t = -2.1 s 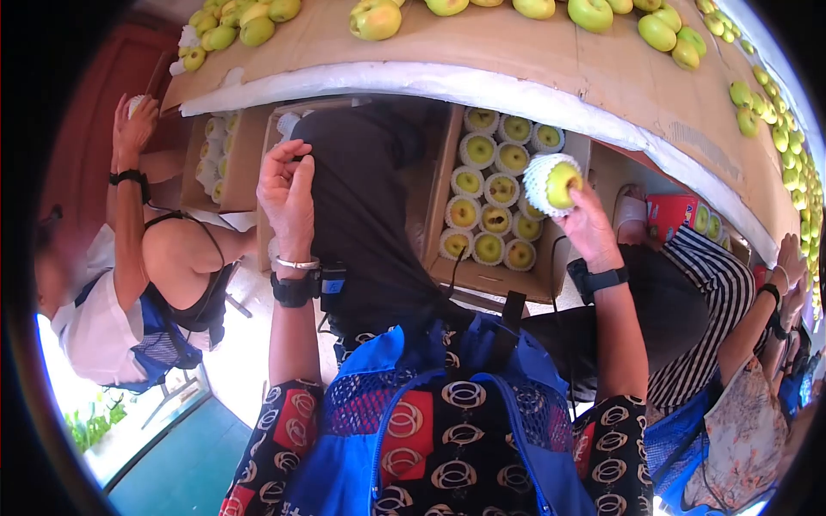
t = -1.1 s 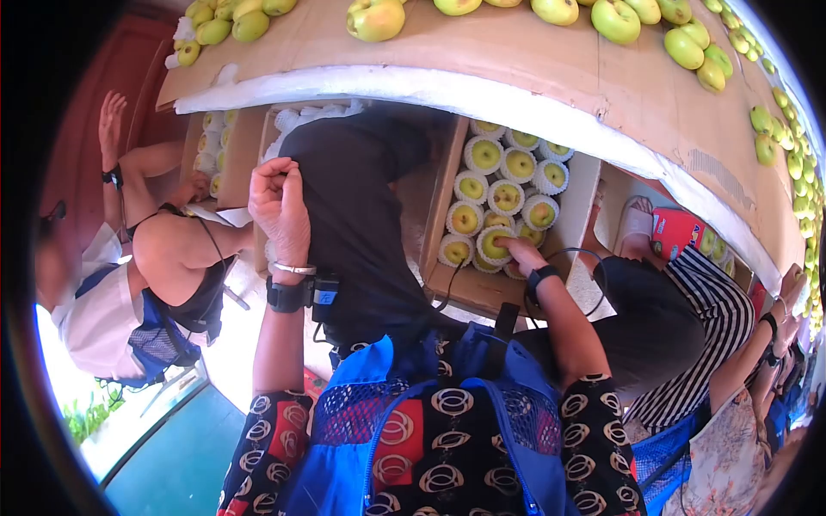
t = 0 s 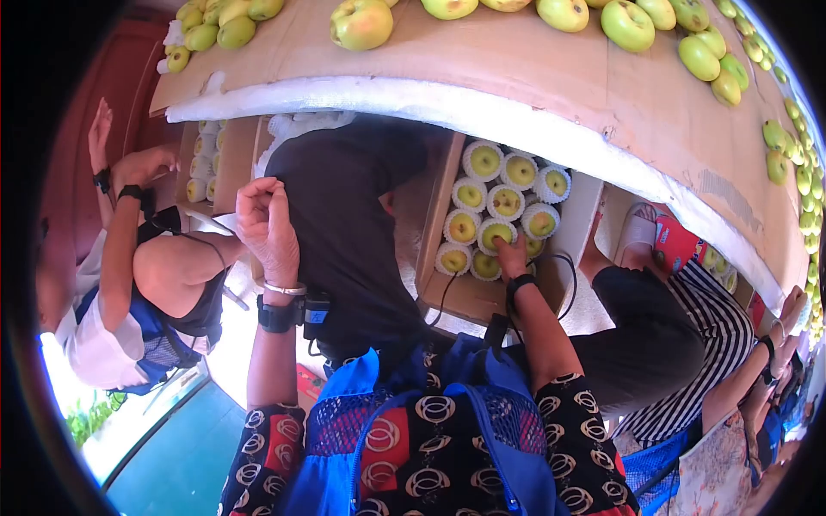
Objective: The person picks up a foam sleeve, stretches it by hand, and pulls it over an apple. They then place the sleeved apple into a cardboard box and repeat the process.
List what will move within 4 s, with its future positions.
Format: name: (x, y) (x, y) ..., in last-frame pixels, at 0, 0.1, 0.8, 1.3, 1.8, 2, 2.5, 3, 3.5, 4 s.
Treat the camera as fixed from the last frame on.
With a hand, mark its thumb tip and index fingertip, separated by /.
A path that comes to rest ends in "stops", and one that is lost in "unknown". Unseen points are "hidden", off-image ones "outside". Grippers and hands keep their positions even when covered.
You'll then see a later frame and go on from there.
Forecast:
green apple in white foam sleeve: (497, 236) (497, 236) (497, 235) (497, 236) (497, 238) (496, 236) (492, 242) (495, 244) (485, 269) (495, 248)
right hand: (495, 237)/(513, 230) (494, 239)/(514, 226) (495, 235)/(507, 230) (487, 251)/(498, 229) (492, 243)/(508, 228) (492, 241)/(506, 226) (489, 248)/(506, 232) (492, 247)/(501, 226) (483, 276)/(493, 253) (495, 254)/(510, 238)

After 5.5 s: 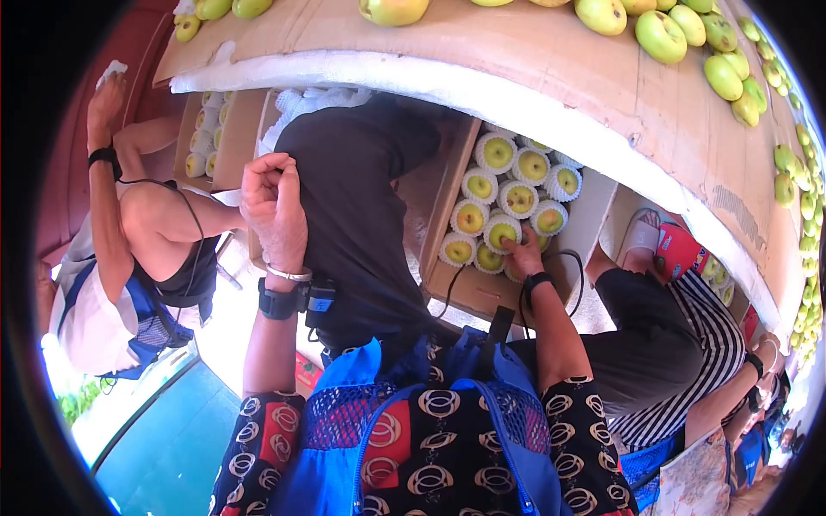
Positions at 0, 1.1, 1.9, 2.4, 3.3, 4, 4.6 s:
white foam net sleeve: hidden hidden hidden hidden hidden (394, 320) (446, 316)
left hand: (289, 163)/(286, 158) (290, 164)/(285, 158) (289, 164)/(284, 158) (290, 164)/(285, 157) (315, 226)/(312, 209) (350, 326)/(350, 263) (415, 305)/(427, 283)
right hand: (502, 238)/(519, 225) (498, 237)/(519, 228) (487, 236)/(517, 216) (488, 241)/(524, 222) (657, 254)/(640, 221) (480, 325)/(473, 286) (494, 290)/(470, 292)

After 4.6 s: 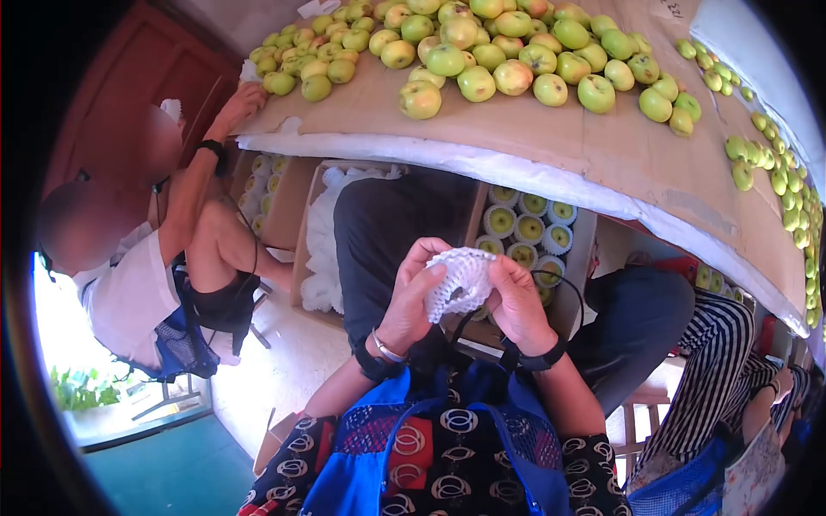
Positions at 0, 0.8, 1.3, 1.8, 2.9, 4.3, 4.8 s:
white foam net sleeve: (458, 281) (457, 255) (453, 263) (462, 254) (466, 254) (470, 221) (512, 142)
left hand: (437, 265)/(445, 251) (441, 265)/(437, 228) (443, 272)/(441, 239) (451, 281)/(450, 247) (448, 269)/(449, 250) (437, 207)/(443, 193) (493, 149)/(486, 131)
right hand: (490, 264)/(474, 269) (480, 259)/(463, 250) (476, 264)/(466, 261) (487, 254)/(479, 235) (467, 273)/(482, 253) (480, 208)/(495, 198) (533, 123)/(540, 107)

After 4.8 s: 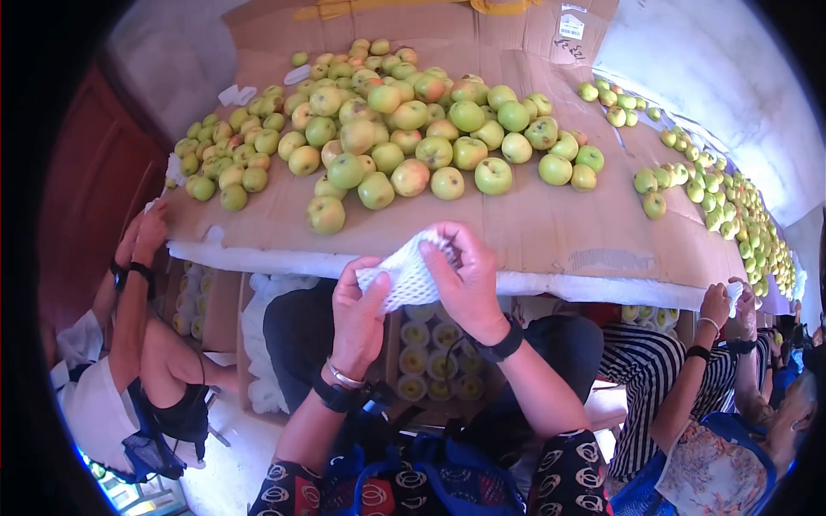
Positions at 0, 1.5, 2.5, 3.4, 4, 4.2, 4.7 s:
white foam net sleeve: (407, 272) (391, 333) (408, 317) (393, 314) (419, 314) (408, 305) (406, 311)
green apple: (493, 175) (478, 323) (436, 331) (426, 331) (433, 322) (409, 323) (410, 328)
left hand: (391, 281)/(383, 262) (351, 319)/(358, 332) (410, 339)/(405, 320) (395, 332)/(392, 326) (434, 342)/(417, 325) (401, 333)/(384, 316) (404, 343)/(390, 309)
right hand: (424, 251)/(429, 232) (514, 315)/(460, 304) (451, 339)/(435, 315) (416, 358)/(436, 305) (431, 342)/(455, 296) (420, 351)/(439, 301) (438, 326)/(438, 318)

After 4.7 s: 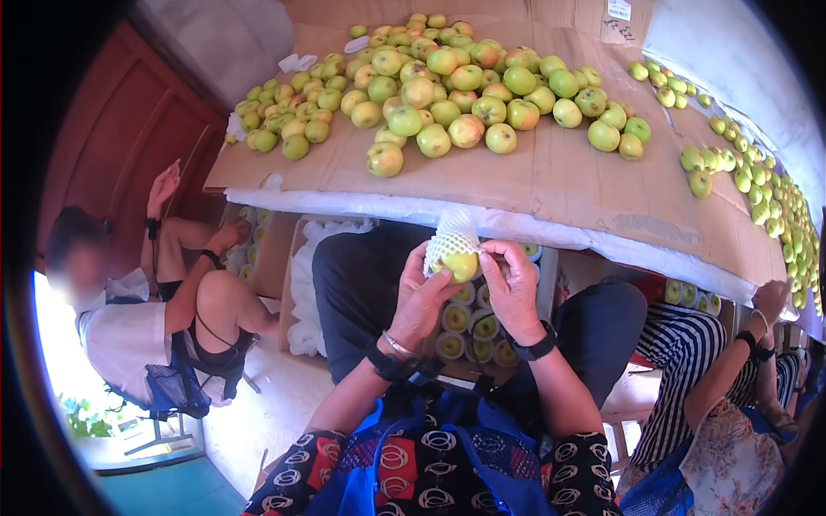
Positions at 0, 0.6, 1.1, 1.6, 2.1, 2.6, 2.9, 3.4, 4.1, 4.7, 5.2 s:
white foam net sleeve: (453, 241) (437, 245) (450, 249) (458, 256) (463, 247) (469, 256) (477, 257) (456, 276) (431, 279) (442, 277) (445, 286)
green apple: (456, 258) (436, 252) (450, 254) (459, 263) (465, 252) (471, 254) (478, 255) (458, 275) (435, 277) (442, 277) (445, 286)
left hand: (448, 272)/(438, 241) (428, 264)/(414, 241) (441, 270)/(424, 241) (434, 275)/(436, 261) (423, 263)/(422, 256) (468, 297)/(464, 291) (465, 305)/(463, 290) (428, 247)/(446, 237) (405, 251)/(432, 243) (416, 259)/(437, 251) (412, 260)/(435, 256)
right hand: (482, 257)/(483, 249) (450, 286)/(453, 276) (448, 288)/(476, 246) (445, 287)/(477, 244) (456, 275)/(489, 238) (463, 266)/(489, 233) (472, 264)/(492, 233) (452, 284)/(460, 244) (460, 312)/(471, 269) (465, 283)/(466, 275) (447, 308)/(460, 266)

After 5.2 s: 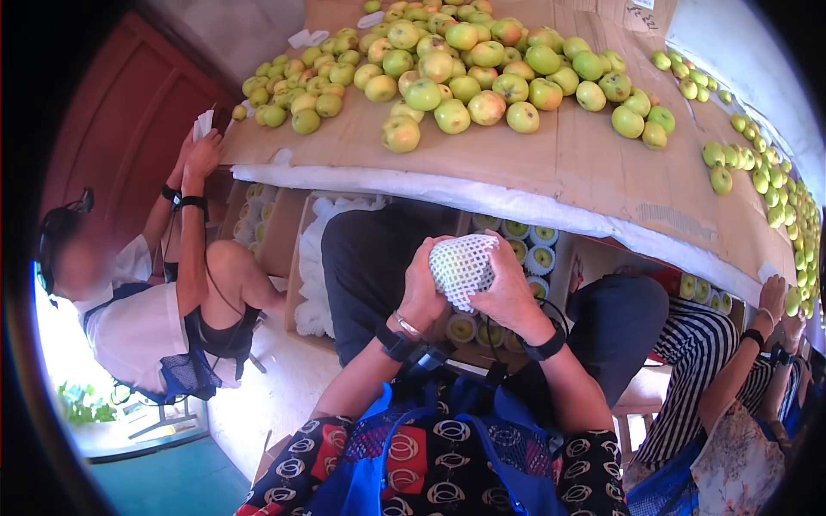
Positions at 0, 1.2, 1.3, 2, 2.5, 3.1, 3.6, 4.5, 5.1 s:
white foam net sleeve: (462, 268) (461, 271) (459, 270) (462, 270) (467, 279) (464, 292) (456, 275) (441, 269) (445, 268)
green apple: (462, 268) (464, 271) (462, 270) (466, 270) (469, 278) (467, 292) (459, 275) (445, 268) (445, 266)
left hand: (428, 240)/(452, 237) (437, 238)/(466, 231) (435, 237)/(465, 231) (454, 247)/(465, 247) (455, 255)/(469, 261) (456, 254)/(477, 261) (445, 247)/(464, 239) (425, 241)/(458, 239) (418, 245)/(438, 246)
right hand: (464, 292)/(478, 248) (469, 286)/(476, 249) (477, 284)/(482, 248) (467, 281)/(477, 244) (471, 278)/(478, 250) (475, 277)/(478, 259) (494, 253)/(495, 244) (479, 261)/(475, 242) (453, 287)/(463, 264)

